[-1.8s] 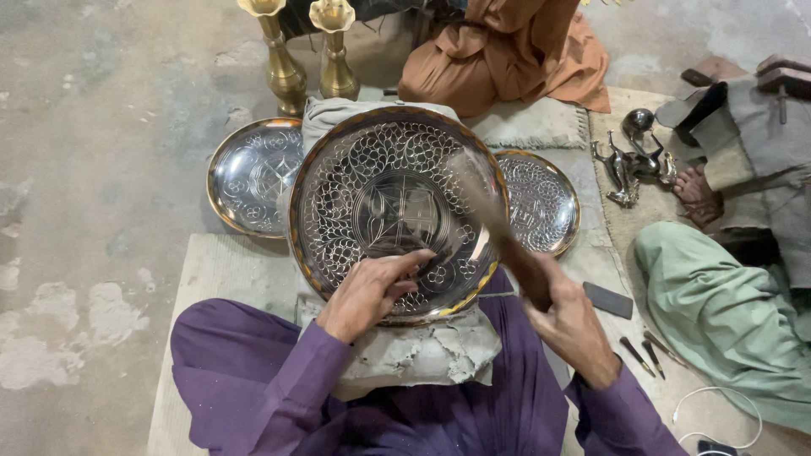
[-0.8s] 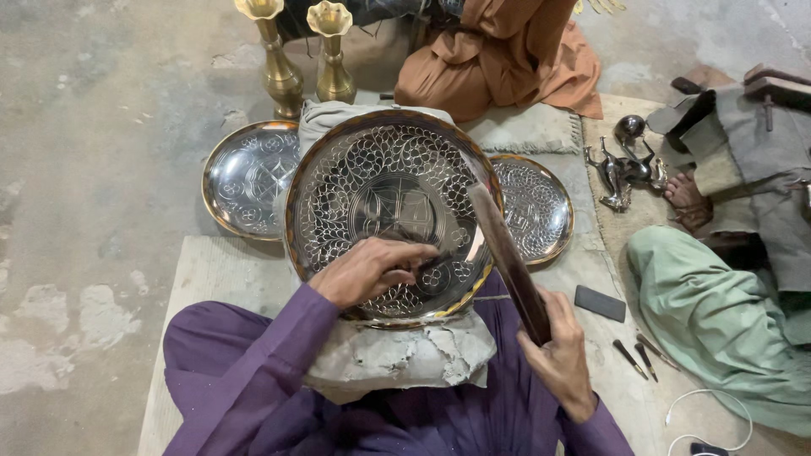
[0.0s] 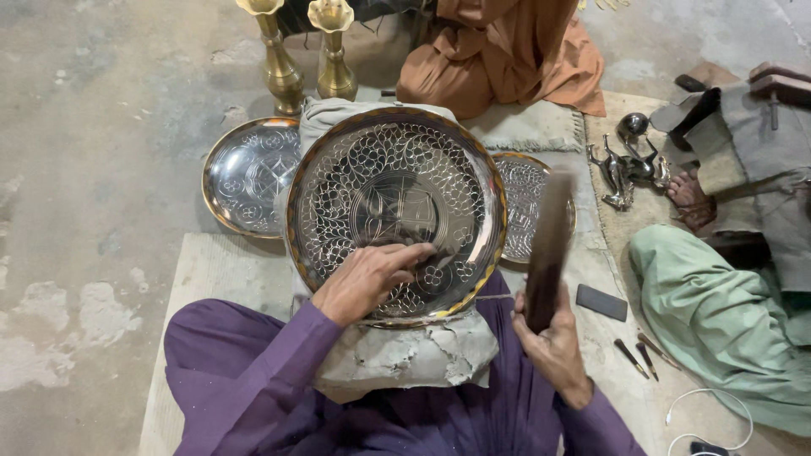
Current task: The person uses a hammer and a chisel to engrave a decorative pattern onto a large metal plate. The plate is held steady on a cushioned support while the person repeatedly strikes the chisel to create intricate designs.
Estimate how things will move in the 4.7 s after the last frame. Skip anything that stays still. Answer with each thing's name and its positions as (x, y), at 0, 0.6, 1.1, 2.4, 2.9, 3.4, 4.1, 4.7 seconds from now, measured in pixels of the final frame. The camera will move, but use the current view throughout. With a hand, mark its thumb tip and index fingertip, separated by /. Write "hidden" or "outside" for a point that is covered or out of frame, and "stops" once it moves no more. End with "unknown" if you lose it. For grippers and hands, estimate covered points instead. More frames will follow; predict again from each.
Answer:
long wooden mallet stick: (546, 263) (458, 231) (446, 218) (465, 195) (489, 205) (519, 228) (518, 270) (515, 277)
small dark metal chisel: (424, 257) (385, 250) (384, 248) (404, 245) (414, 250) (420, 255) (436, 266) (435, 252)
left hand: (409, 279)/(428, 243) (394, 272)/(388, 229) (394, 271)/(378, 239) (403, 271)/(395, 233) (408, 275)/(410, 236) (411, 278)/(419, 239) (417, 282)/(447, 256) (416, 275)/(438, 238)
right hand: (514, 311)/(527, 276) (515, 249)/(461, 201) (499, 233)/(444, 187) (499, 238)/(482, 167) (507, 250)/(510, 186) (523, 275)/(533, 214) (522, 314)/(534, 279) (532, 328)/(540, 280)

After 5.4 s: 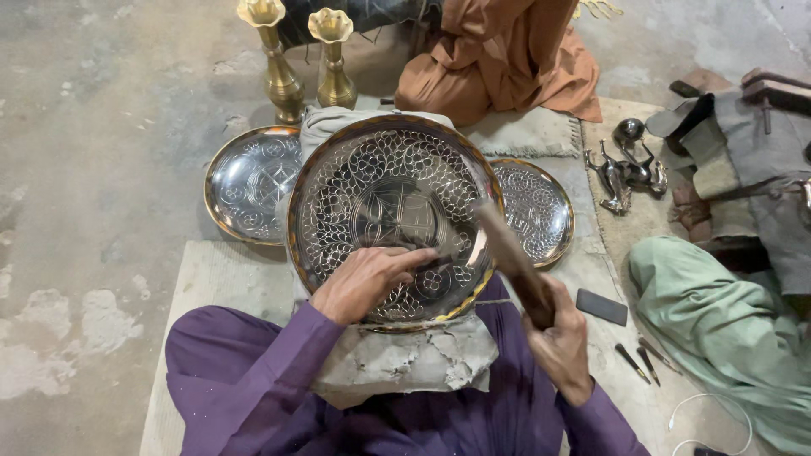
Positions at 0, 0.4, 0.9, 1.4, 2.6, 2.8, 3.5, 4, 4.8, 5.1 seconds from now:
long wooden mallet stick: (521, 274) (487, 254) (457, 204) (412, 205) (406, 207) (433, 208) (476, 225) (493, 242) (520, 258) (534, 259)
small dark metal chisel: (433, 261) (420, 253) (389, 243) (367, 261) (373, 253) (380, 249) (400, 248) (413, 251) (435, 258) (430, 255)
left hand: (408, 279)/(431, 249) (403, 273)/(420, 235) (390, 267)/(383, 232) (388, 274)/(364, 256) (392, 270)/(368, 245) (396, 268)/(377, 242) (398, 272)/(393, 235) (404, 280)/(407, 238) (411, 276)/(437, 247) (408, 272)/(431, 240)
right hand: (530, 313)/(537, 274) (542, 294)/(508, 240) (505, 251)/(466, 177) (479, 236)/(422, 166) (467, 220)/(417, 171) (466, 217)/(436, 173) (513, 237)/(474, 196) (540, 267)/(509, 219) (520, 297)/(536, 266) (516, 296)/(529, 274)

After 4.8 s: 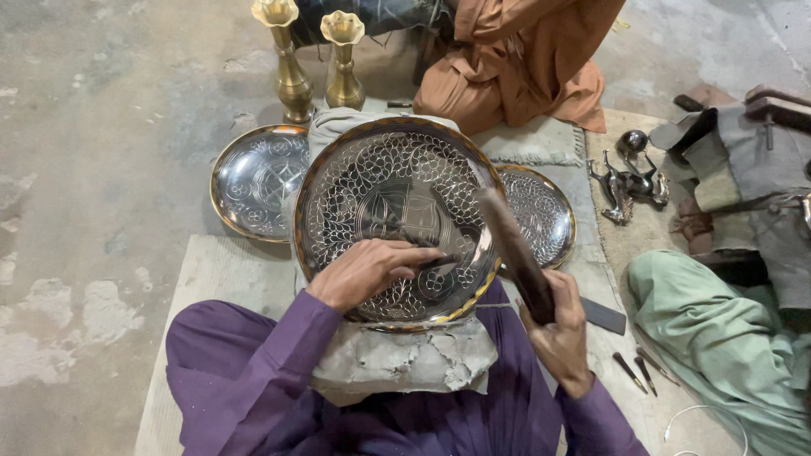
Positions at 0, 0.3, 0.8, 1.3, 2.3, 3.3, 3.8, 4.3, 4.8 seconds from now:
long wooden mallet stick: (521, 263) (535, 266) (502, 208) (438, 208) (399, 216) (403, 215) (395, 200) (397, 205) (414, 207)
small dark metal chisel: (437, 261) (432, 258) (412, 244) (376, 248) (360, 261) (376, 257) (375, 256) (376, 252) (380, 251)
left hand: (412, 278)/(439, 250) (410, 274)/(434, 242) (398, 265)/(404, 230) (388, 266)/(375, 235) (386, 267)/(363, 261) (394, 266)/(375, 250) (392, 268)/(377, 254) (393, 267)/(371, 242) (396, 266)/(377, 240)
right hand: (520, 303)/(537, 273) (516, 301)/(530, 280) (522, 256)/(526, 195) (465, 234)/(439, 175) (454, 226)/(408, 182) (428, 215)/(397, 188) (467, 218)/(426, 169) (448, 208)/(411, 175) (460, 211)/(428, 183)

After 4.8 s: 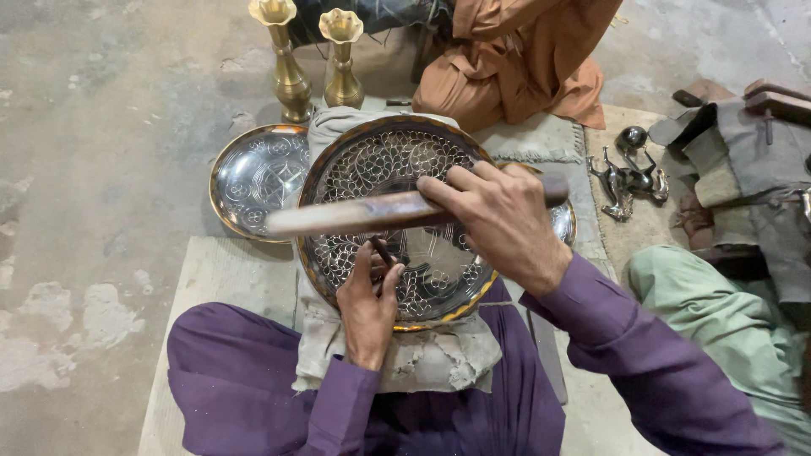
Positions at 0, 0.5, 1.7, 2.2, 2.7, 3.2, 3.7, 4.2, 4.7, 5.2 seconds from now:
long wooden mallet stick: (416, 206) (467, 210) (543, 288) (509, 278) (516, 272) (506, 288) (497, 287) (520, 284) (487, 229) (440, 208)
small dark metal chisel: (381, 251) (383, 249) (440, 270) (419, 255) (431, 259) (435, 264) (429, 263) (402, 248) (390, 252) (376, 261)
left hand: (398, 265)/(379, 239) (394, 262)/(382, 234) (414, 287)/(437, 261) (413, 279)/(427, 242) (414, 283)/(429, 247) (416, 285)/(435, 254) (413, 286)/(435, 255) (397, 280)/(399, 242) (392, 281)/(385, 244) (389, 281)/(370, 249)
right hand: (462, 209)/(429, 182) (501, 211)/(479, 190) (511, 313)/(521, 301) (540, 322)/(537, 286) (522, 310)/(520, 281) (542, 333)/(537, 295) (527, 325)/(519, 299) (524, 320)/(531, 286) (502, 266)/(499, 207) (491, 237)/(455, 177)

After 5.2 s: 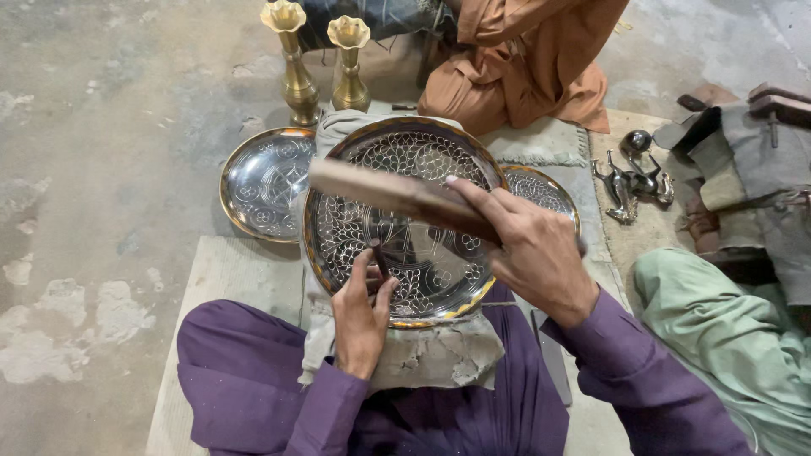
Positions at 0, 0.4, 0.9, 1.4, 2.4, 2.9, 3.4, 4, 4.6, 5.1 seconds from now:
long wooden mallet stick: (444, 208) (446, 222) (472, 227) (524, 249) (467, 212) (494, 247) (517, 271) (508, 262) (499, 285) (508, 322)
small dark metal chisel: (380, 261) (377, 260) (387, 257) (429, 265) (385, 255) (385, 242) (417, 261) (406, 254) (423, 264) (422, 265)
left hand: (393, 281)/(375, 249) (394, 279)/(372, 250) (395, 277)/(382, 243) (409, 288)/(428, 251) (394, 280)/(380, 246) (391, 267)/(385, 234) (400, 286)/(418, 251) (397, 281)/(406, 242) (401, 290)/(423, 257) (400, 288)/(423, 258)
right hand: (493, 236)/(458, 178) (482, 230)/(447, 187) (496, 237)/(461, 195) (524, 285)/(532, 235) (495, 249)/(476, 183) (527, 280)/(505, 223) (521, 307)/(538, 266) (517, 300)/(526, 254) (528, 320)/(521, 269) (532, 369)/(529, 315)

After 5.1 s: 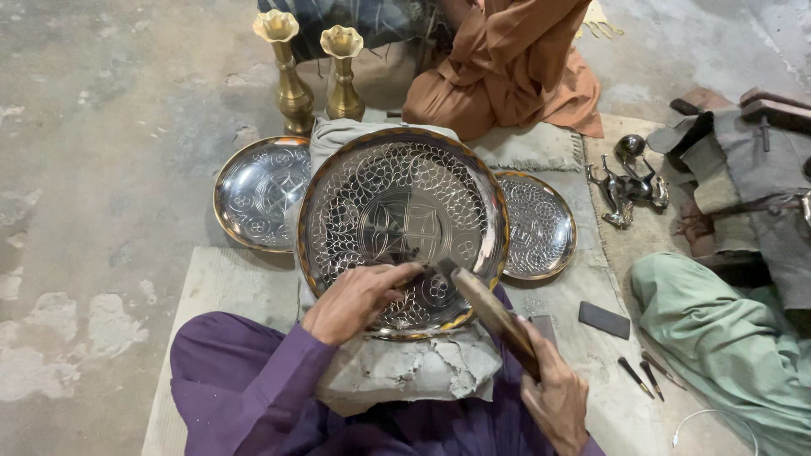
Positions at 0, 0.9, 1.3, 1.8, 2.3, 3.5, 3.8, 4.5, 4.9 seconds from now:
long wooden mallet stick: (507, 329) (510, 291) (567, 331) (557, 402) (534, 398) (509, 408) (499, 395) (541, 305) (498, 260)
small dark metal chisel: (419, 274) (421, 273) (350, 291) (259, 361) (238, 357) hidden hidden (339, 271) (366, 262)
left hand: (397, 297)/(420, 267) (396, 296)/(416, 260) (357, 310)/(353, 278) (282, 376)/(263, 347) (257, 325)/(288, 335) (303, 304)/(311, 291) (293, 303)/(294, 282) (349, 294)/(329, 253) (374, 285)/(367, 252)
right hand: (532, 376)/(527, 321) (536, 325)/(533, 275) (546, 373)/(564, 334) (510, 427)/(530, 395) (498, 417)/(518, 393) (462, 396)/(470, 393) (459, 391)/(467, 386) (518, 354)/(526, 334) (490, 321)/(496, 289)

